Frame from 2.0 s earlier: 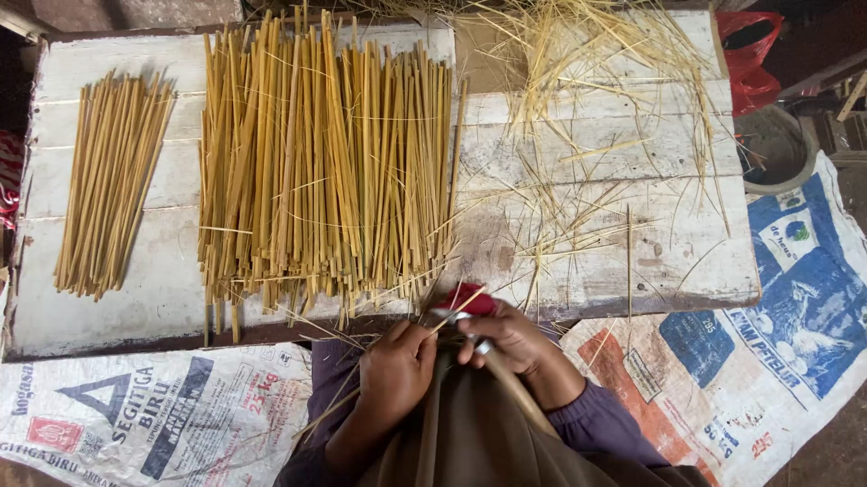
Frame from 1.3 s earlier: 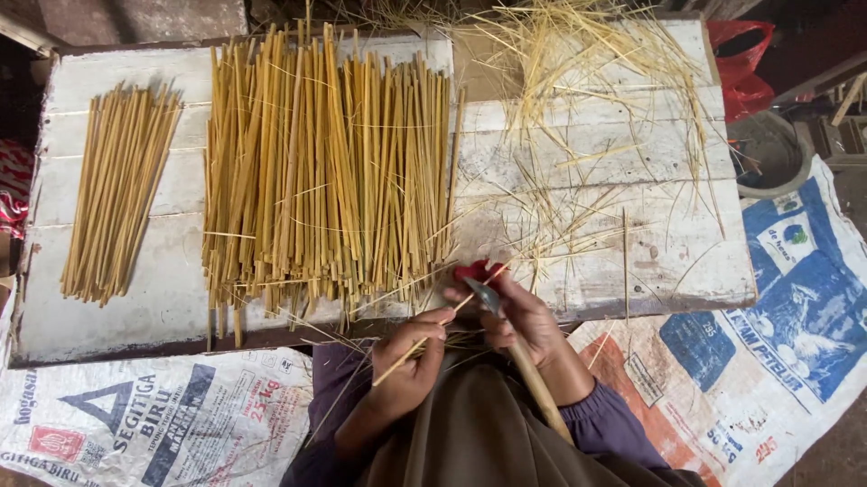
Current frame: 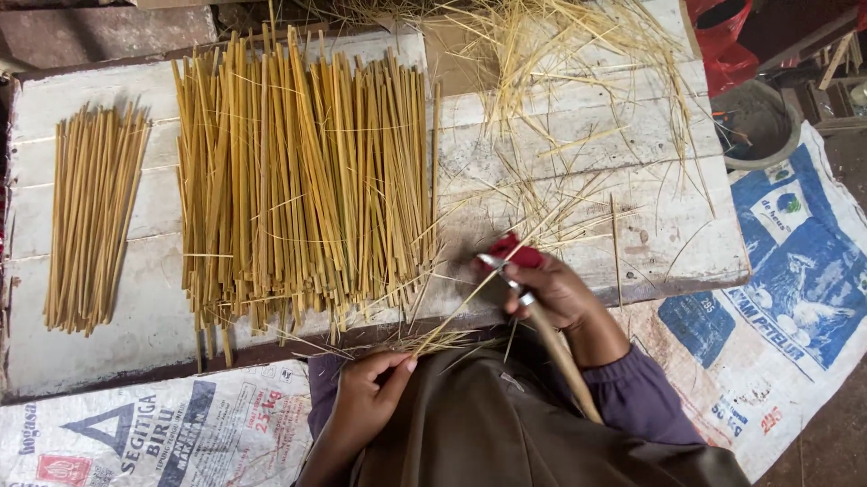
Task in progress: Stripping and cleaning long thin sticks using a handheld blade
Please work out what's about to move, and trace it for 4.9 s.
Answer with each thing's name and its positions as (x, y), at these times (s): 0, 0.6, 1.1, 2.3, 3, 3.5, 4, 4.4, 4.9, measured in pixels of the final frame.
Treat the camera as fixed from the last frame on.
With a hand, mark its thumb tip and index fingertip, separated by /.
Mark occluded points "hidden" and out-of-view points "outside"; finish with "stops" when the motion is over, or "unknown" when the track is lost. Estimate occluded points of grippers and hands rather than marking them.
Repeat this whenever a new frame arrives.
knife with wooden handle: (545, 331) (544, 337) (580, 307) (540, 325) (498, 365) (499, 361) (516, 343) (518, 344) (471, 363)
thin bamboo stick: (467, 300) (462, 304) (469, 303) (442, 313) (425, 331) (419, 332) (415, 338) (412, 337) (421, 289)
left hand: (411, 364)/(415, 359) (401, 363)/(406, 360) (408, 366)/(413, 364) (404, 356)/(406, 350) (420, 343)/(425, 337) (414, 343)/(417, 340) (415, 347)/(418, 344) (411, 351)/(411, 344) (385, 350)/(389, 342)
right hand: (506, 274)/(490, 260) (503, 282)/(487, 265) (554, 234)/(540, 222) (512, 267)/(506, 256) (453, 320)/(432, 300) (452, 315)/(432, 284) (477, 294)/(465, 274) (476, 288)/(455, 269) (418, 324)/(397, 305)

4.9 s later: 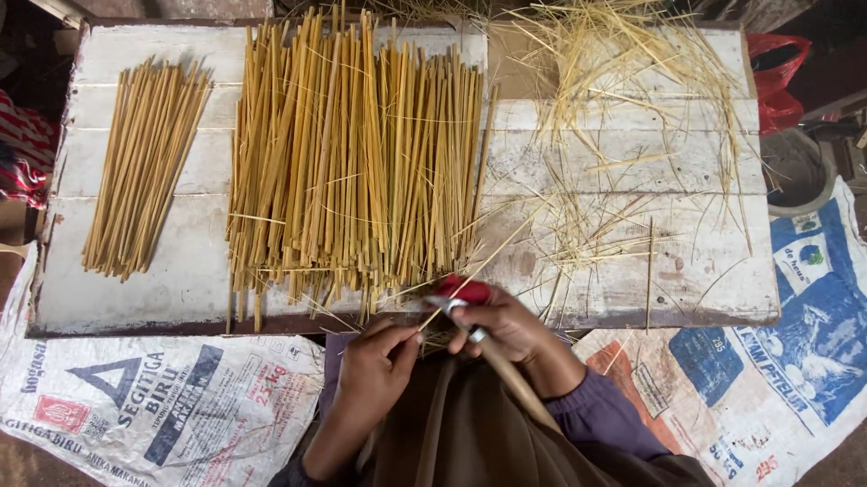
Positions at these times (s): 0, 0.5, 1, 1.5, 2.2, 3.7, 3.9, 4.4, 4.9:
knife with wooden handle: (501, 363) (548, 260) (430, 281) (498, 328) (603, 355) (582, 341) (542, 356) (518, 382) (518, 376)
thin bamboo stick: (467, 281) hidden hidden hidden (104, 166) stops
thin bamboo stick: hidden hidden hidden hidden (467, 165) (495, 297) stops
left hand: (416, 337)/(421, 330) (223, 315)/(221, 309) (168, 224)/(76, 213) (159, 225)/(86, 219) (478, 202)/(478, 206) (445, 352)/(450, 343) (447, 347)/(453, 344) (445, 347)/(457, 357) (446, 348)/(453, 346)
right hand: (454, 316)/(433, 295) (522, 184)/(512, 162) (385, 220)/(356, 205) (469, 269)/(450, 247) (592, 289)/(585, 262) (547, 262)/(530, 229) (509, 295)/(490, 267) (478, 333)/(455, 306) (479, 334)/(455, 292)

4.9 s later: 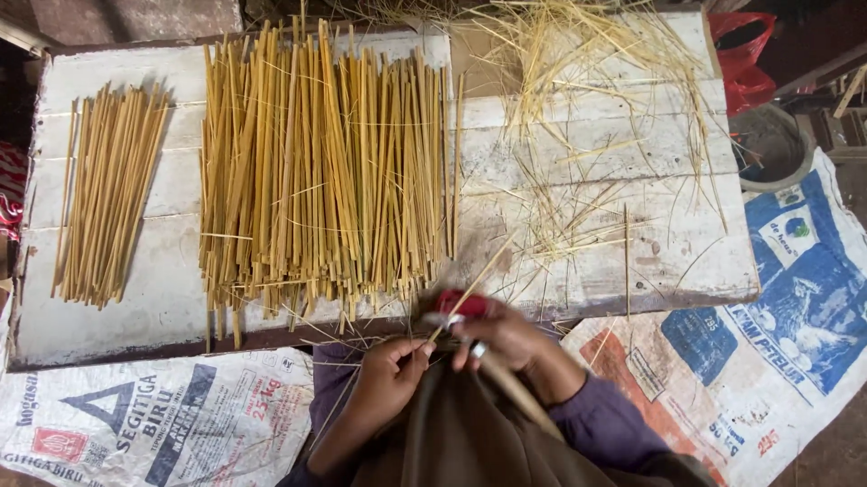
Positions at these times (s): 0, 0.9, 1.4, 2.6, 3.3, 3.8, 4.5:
knife with wooden handle: (499, 372) (504, 371) (529, 345) (487, 366) (549, 323) (542, 322) (500, 349)
thin bamboo stick: (467, 292) (468, 294) (467, 297) (465, 285) (453, 290) stops
left hand: (427, 350)/(435, 346) (424, 349)/(429, 342) (424, 349)/(429, 345) (420, 333)/(422, 319) (407, 341)/(403, 325) (405, 335)/(403, 321) (410, 327)/(410, 319)
right hand: (456, 333)/(432, 293) (460, 324)/(441, 303) (492, 284)/(477, 259) (444, 323)/(430, 306) (517, 254)/(507, 235) (511, 248)/(502, 235) (454, 300)/(441, 279)

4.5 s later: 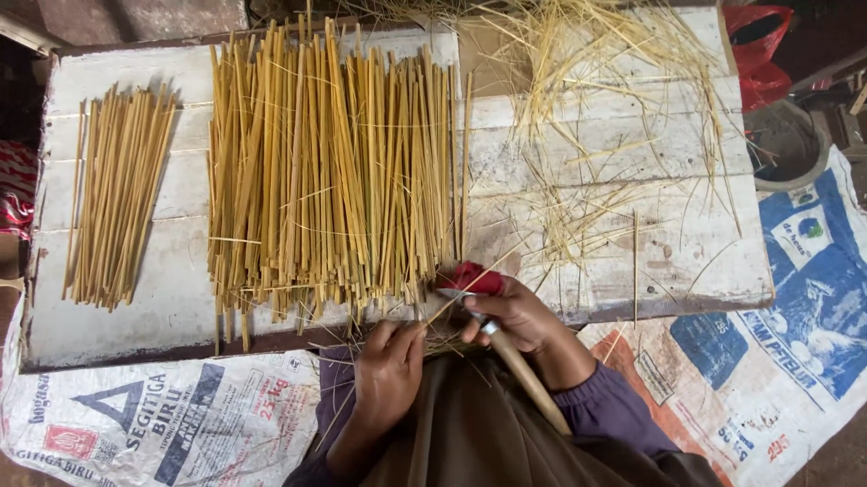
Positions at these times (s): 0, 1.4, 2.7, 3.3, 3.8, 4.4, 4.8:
knife with wooden handle: (511, 354) (573, 322) (609, 357) (580, 326) (522, 360) (535, 344) (503, 387)
thin bamboo stick: (463, 291) (451, 314) (539, 288) (480, 296) (481, 294) (473, 297) (468, 304)
left hand: (420, 331)/(420, 324) (443, 334)/(453, 326) (490, 338)/(485, 293) (430, 348)/(434, 343) (432, 352)/(435, 354) (424, 362)/(431, 346) (428, 363)/(435, 356)
right hand: (465, 304)/(450, 283) (552, 255)/(528, 229) (586, 277)/(583, 273) (554, 251)/(532, 227) (482, 309)/(462, 288) (494, 292)/(474, 267) (453, 346)/(436, 332)

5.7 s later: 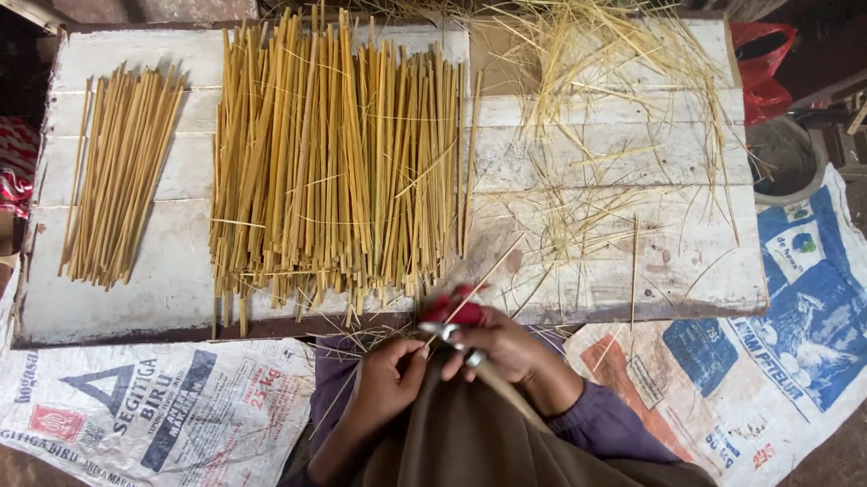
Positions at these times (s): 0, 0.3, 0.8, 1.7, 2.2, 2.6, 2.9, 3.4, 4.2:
knife with wooden handle: (496, 379) (559, 326) (541, 338) (532, 349) (501, 361) (554, 322) (568, 319) (550, 330) (540, 335)
thin bamboo stick: (470, 296) (464, 301) (471, 292) (470, 293) (467, 287) (458, 295) (459, 297) (455, 303) (432, 328)
left hand: (421, 354)/(425, 349) (417, 355)/(419, 353) (418, 349)/(416, 351) (412, 346)/(410, 352) (416, 338)/(412, 341) (411, 343)/(406, 348) (400, 350)/(397, 355) (399, 348)/(392, 358) (419, 343)/(423, 337)
right hand: (463, 324)/(447, 302) (528, 256)/(505, 230) (508, 273)/(483, 245) (492, 288)/(481, 259) (465, 313)/(449, 276) (514, 261)/(496, 239) (536, 248)/(516, 229) (517, 268)/(504, 251) (506, 271)/(493, 256)

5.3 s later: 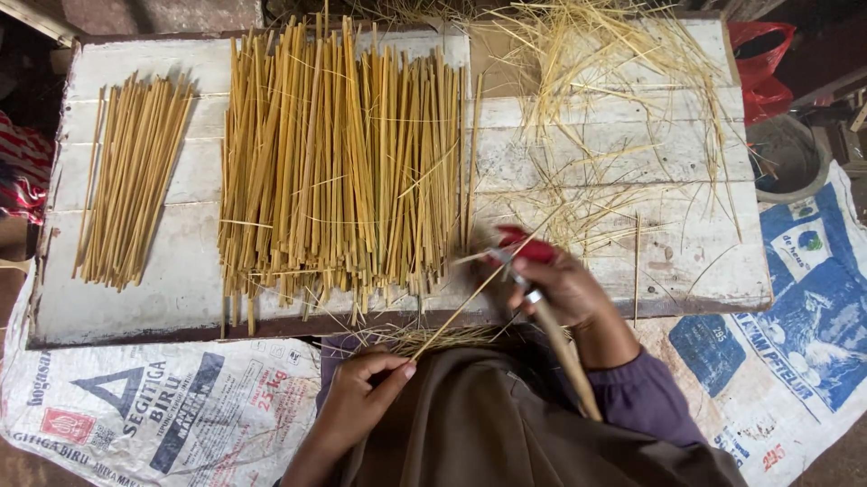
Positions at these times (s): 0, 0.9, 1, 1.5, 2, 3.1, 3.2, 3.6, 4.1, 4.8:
knife with wooden handle: (551, 331) (588, 309) (509, 345) (570, 313) (517, 337) (525, 320) (559, 304) (517, 303) (507, 304) (574, 347)
thin bamboo stick: (474, 295) (453, 280) (462, 272) (455, 302) (438, 299) (423, 302) (405, 313) (141, 219) (169, 166) (169, 166)
left hand: (411, 369)/(413, 371) (393, 356)/(397, 349) (411, 336)/(415, 333) (383, 370)/(385, 363) (388, 352)/(390, 344) (384, 348)/(385, 340) (358, 360)/(363, 353) (164, 231)/(164, 231) (159, 194)/(105, 192) (475, 212)/(470, 200)
right hand: (516, 267)/(496, 230) (566, 229)/(546, 205) (470, 295)/(455, 280) (538, 242)/(522, 213) (474, 285)/(452, 258) (488, 262)/(468, 241) (533, 236)/(527, 219) (488, 241)/(476, 225) (479, 246)/(466, 229) (559, 282)/(543, 259)

